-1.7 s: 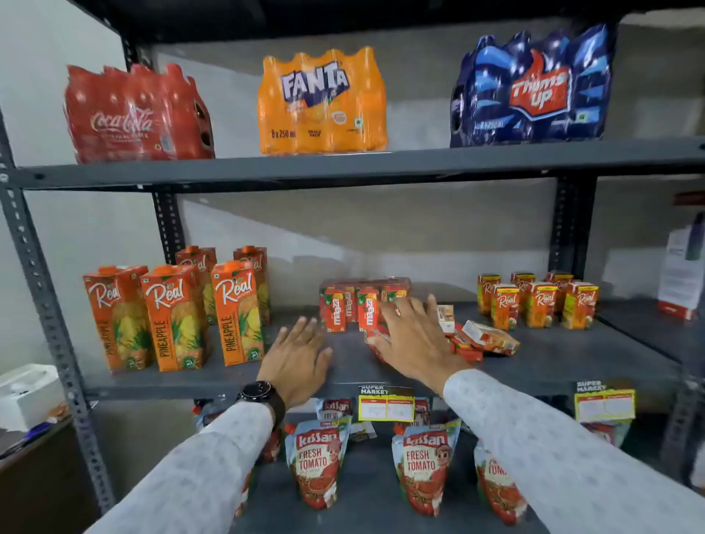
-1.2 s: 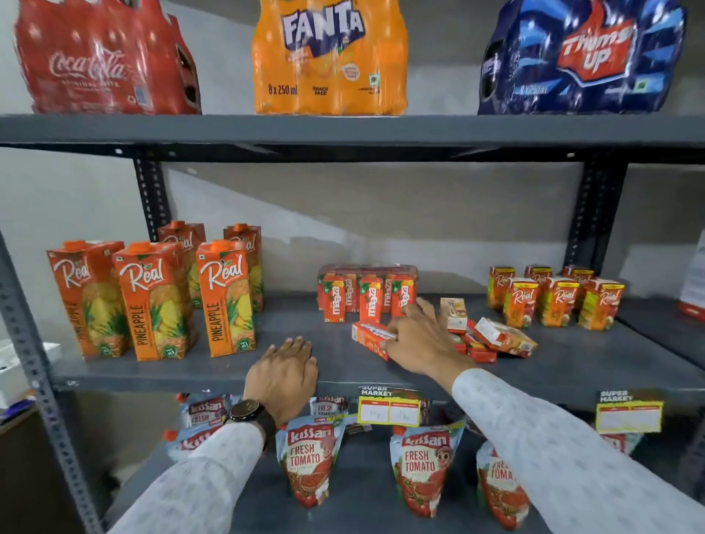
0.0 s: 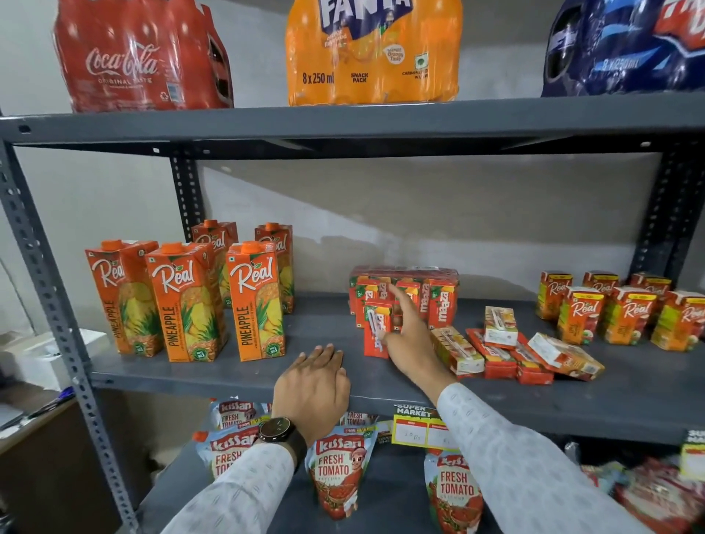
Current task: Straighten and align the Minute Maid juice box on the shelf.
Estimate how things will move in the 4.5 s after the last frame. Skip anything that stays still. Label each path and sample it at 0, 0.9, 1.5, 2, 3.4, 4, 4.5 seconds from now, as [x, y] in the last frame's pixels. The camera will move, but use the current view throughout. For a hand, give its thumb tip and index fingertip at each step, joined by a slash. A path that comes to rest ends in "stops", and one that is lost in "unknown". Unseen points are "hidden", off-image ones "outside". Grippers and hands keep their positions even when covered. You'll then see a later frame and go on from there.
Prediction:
small red Maaza juice box: [377, 329] [377, 327] [373, 325] [364, 326] stops
small orange Real juice box: [457, 350] [457, 350] [457, 350] [457, 350] [423, 341] [415, 334] [417, 328]
right hand: [376, 328]/[386, 284] [359, 331]/[392, 303] [362, 333]/[384, 310] [367, 331]/[371, 311] [427, 351]/[439, 320] [413, 334]/[427, 290] [394, 338]/[427, 298]

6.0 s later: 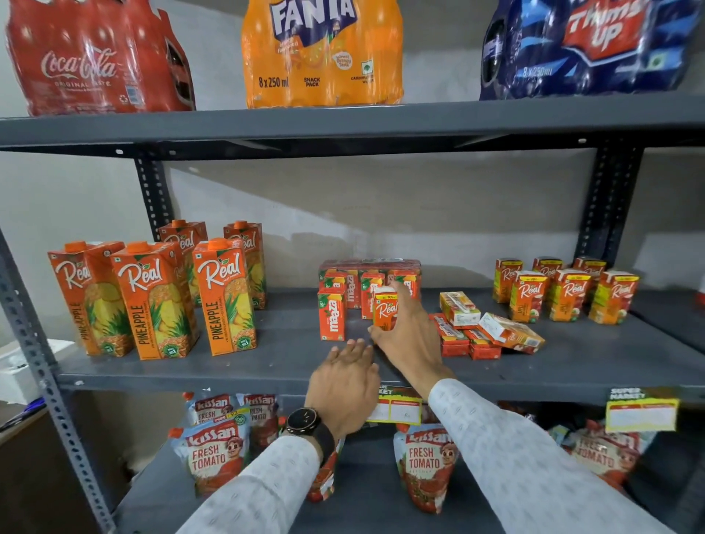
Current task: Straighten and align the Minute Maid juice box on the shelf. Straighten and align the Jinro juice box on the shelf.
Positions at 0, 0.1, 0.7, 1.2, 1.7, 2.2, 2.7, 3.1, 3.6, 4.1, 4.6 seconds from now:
small orange Real juice box: [384, 308] [387, 300] [623, 315] [643, 312] stops
small red Maaza juice box: [449, 337] [449, 337] [449, 337] [449, 337] [449, 337] [449, 337] [438, 331] [417, 334] [411, 323] [409, 326] [408, 330]
right hand: [366, 325]/[395, 280] [373, 316]/[398, 272] [602, 327]/[637, 322] [620, 327]/[653, 325] [512, 295]/[517, 279] [442, 358]/[456, 348] [422, 345]/[463, 350] [417, 347]/[447, 345] [414, 319]/[411, 283] [409, 316]/[398, 283] [388, 307]/[410, 300]

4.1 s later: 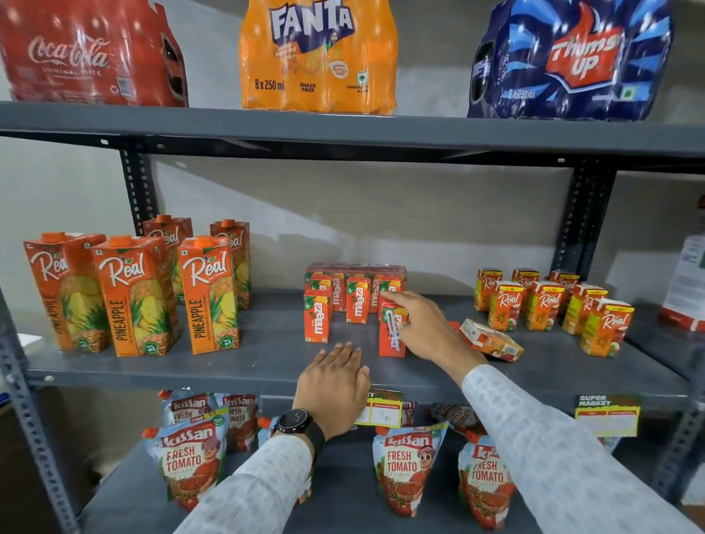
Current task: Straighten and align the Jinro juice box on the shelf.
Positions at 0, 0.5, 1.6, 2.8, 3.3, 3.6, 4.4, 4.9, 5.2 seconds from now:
small red Maaza juice box: [392, 330] [391, 334] [384, 330] [359, 319] stops
small orange Real juice box: [441, 319] [441, 319] [441, 319] [441, 319] [419, 324] [419, 321] [415, 312] [412, 317] [411, 317]
right hand: [393, 321]/[383, 288] [372, 311]/[394, 305] [375, 329]/[393, 301] [404, 333]/[440, 342] [413, 334]/[441, 341] [418, 302]/[427, 290] [388, 325]/[424, 296] [388, 326]/[425, 300] [393, 328]/[421, 301]

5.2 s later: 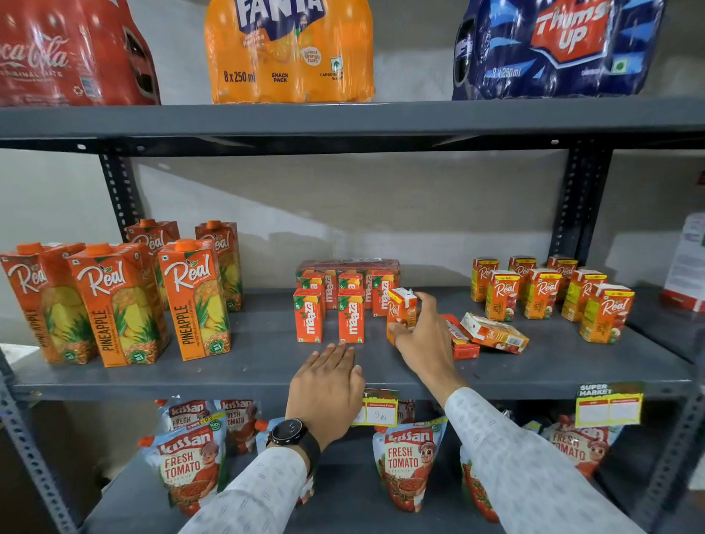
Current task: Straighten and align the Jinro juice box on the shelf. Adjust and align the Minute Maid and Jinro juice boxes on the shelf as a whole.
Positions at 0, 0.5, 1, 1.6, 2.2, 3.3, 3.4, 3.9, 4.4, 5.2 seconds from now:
small orange Real juice box: [402, 313] [398, 314] [400, 311] [517, 268] [567, 309] [565, 314] stops
small red Maaza juice box: [462, 340] [462, 340] [462, 340] [462, 340] [462, 340] [424, 343] [422, 344] [415, 321] [401, 323] [402, 321]
right hand: [386, 323]/[414, 295] [384, 319]/[419, 288] [378, 327]/[413, 304] [492, 280]/[519, 268] [544, 321]/[572, 317] [416, 351]/[423, 317] [417, 353]/[436, 321] [412, 331]/[413, 296] [386, 328]/[418, 291] [381, 333]/[412, 305]

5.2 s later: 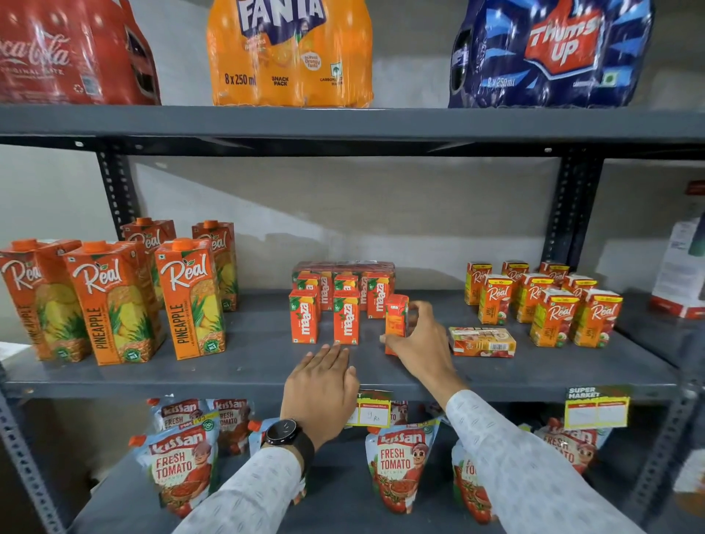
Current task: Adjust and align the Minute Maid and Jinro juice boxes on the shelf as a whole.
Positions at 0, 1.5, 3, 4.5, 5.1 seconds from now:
small orange Real juice box: [483, 341] [483, 341] [457, 317] [478, 315] [520, 315]
right hand: [376, 335]/[406, 308] [452, 322]/[439, 294] [426, 328]/[462, 316] [454, 330]/[485, 316] [495, 330]/[522, 318]

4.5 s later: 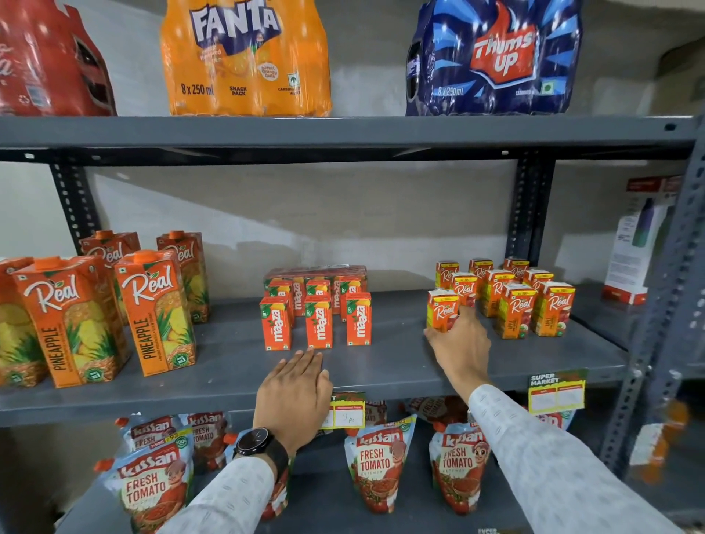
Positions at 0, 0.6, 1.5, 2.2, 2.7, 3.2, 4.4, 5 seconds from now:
small orange Real juice box: [554, 309] [554, 309] [554, 309] [546, 310] [558, 321] [568, 330] [561, 329] [561, 329]
small orange Real juice box: [515, 310] [515, 310] [515, 310] [516, 311] [527, 323] [533, 333] stops
small red Maaza juice box: [358, 319] [358, 319] [358, 319] [358, 319] [358, 319] [358, 319] [358, 319] [344, 324]
small orange Real juice box: [443, 312] [482, 310] [488, 313] [492, 312] [502, 324] [507, 335] stops
left hand: [323, 372]/[318, 358] [324, 372]/[318, 356] [481, 321]/[447, 296] [503, 319]/[478, 302] [512, 335]/[497, 316] [521, 346]/[503, 324] [271, 327]/[240, 301] [292, 332]/[289, 315]
right hand: [424, 328]/[452, 312] [462, 325]/[486, 312] [558, 311]/[589, 288] [539, 312]/[545, 293] [548, 324]/[556, 301] [556, 335]/[559, 311] [363, 326]/[385, 294] [341, 322]/[350, 306]

